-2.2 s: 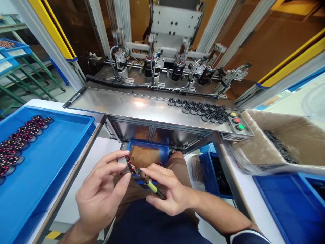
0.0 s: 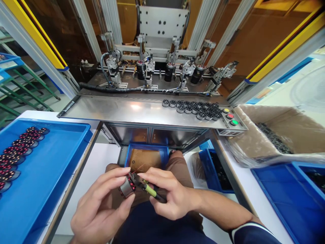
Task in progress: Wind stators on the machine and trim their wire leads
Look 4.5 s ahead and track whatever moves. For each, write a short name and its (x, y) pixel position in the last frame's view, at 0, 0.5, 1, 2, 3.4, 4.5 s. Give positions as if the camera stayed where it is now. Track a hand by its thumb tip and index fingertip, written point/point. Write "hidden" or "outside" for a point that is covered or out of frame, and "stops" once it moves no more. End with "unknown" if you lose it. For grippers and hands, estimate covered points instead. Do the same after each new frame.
green-handled wire cutters: (148, 188) (152, 172) (160, 180) (154, 194) (170, 185) (152, 140)
stator with red windings: (127, 185) (126, 180) (125, 180) (124, 180) (99, 181) (3, 201)
right hand: (154, 200)/(137, 176) (155, 185)/(142, 164) (167, 197)/(150, 172) (167, 226)/(139, 191) (175, 209)/(157, 179) (145, 144)/(139, 128)

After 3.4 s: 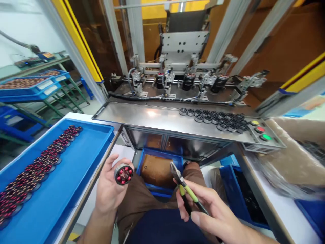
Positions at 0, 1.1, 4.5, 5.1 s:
green-handled wire cutters: (186, 190) (169, 146) hidden hidden
stator with red windings: (123, 174) (53, 179) hidden hidden
left hand: (124, 185)/(117, 158) (61, 177)/(53, 166) unknown
right hand: (191, 215)/(173, 183) (162, 149)/(157, 134) outside outside

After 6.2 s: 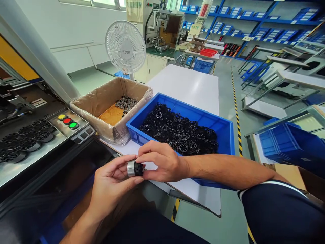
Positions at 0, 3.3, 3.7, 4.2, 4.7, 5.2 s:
silver stator core: (132, 169) (75, 182) (124, 171) (125, 172) (125, 173) (126, 175)
left hand: (142, 178)/(136, 156) (91, 194)/(90, 165) (135, 181)/(130, 158) (137, 178)/(130, 158) (136, 179)/(130, 159) (137, 184)/(132, 161)

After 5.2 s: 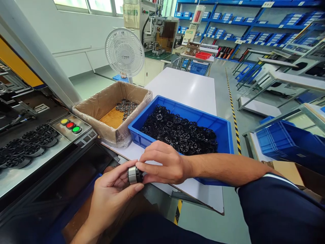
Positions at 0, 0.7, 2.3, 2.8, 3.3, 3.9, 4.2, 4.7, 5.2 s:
silver stator core: (133, 175) (77, 180) hidden hidden hidden hidden hidden hidden hidden
silver stator core: hidden hidden hidden hidden (50, 176) (125, 177) (126, 176) (125, 177) (125, 179)
black plastic end cap: (139, 174) (83, 176) hidden hidden hidden hidden hidden hidden hidden
left hand: (143, 184)/(137, 162) (72, 189)/(78, 168) unknown
right hand: (143, 184)/(138, 167) (145, 171)/(136, 157) unknown

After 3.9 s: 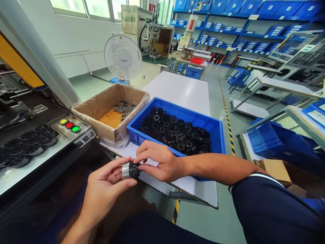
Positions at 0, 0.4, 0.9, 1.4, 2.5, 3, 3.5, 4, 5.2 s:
silver stator core: (126, 170) (126, 170) (125, 172) (125, 173) (89, 173) (128, 174) (124, 175) (125, 176) (46, 181)
black plastic end cap: hidden hidden hidden hidden hidden (134, 174) (131, 174) (132, 176) (55, 178)
left hand: (137, 180)/(131, 158) (139, 181)/(131, 158) (138, 184)/(130, 159) (139, 184)/(130, 160) (96, 178)/(96, 160) (139, 182)/(131, 162) (137, 180)/(128, 161) (136, 185)/(131, 162) (51, 185)/(47, 170)
right hand: (138, 168)/(135, 165) (138, 171)/(133, 163) (136, 177)/(131, 168) (136, 177)/(131, 169) unknown

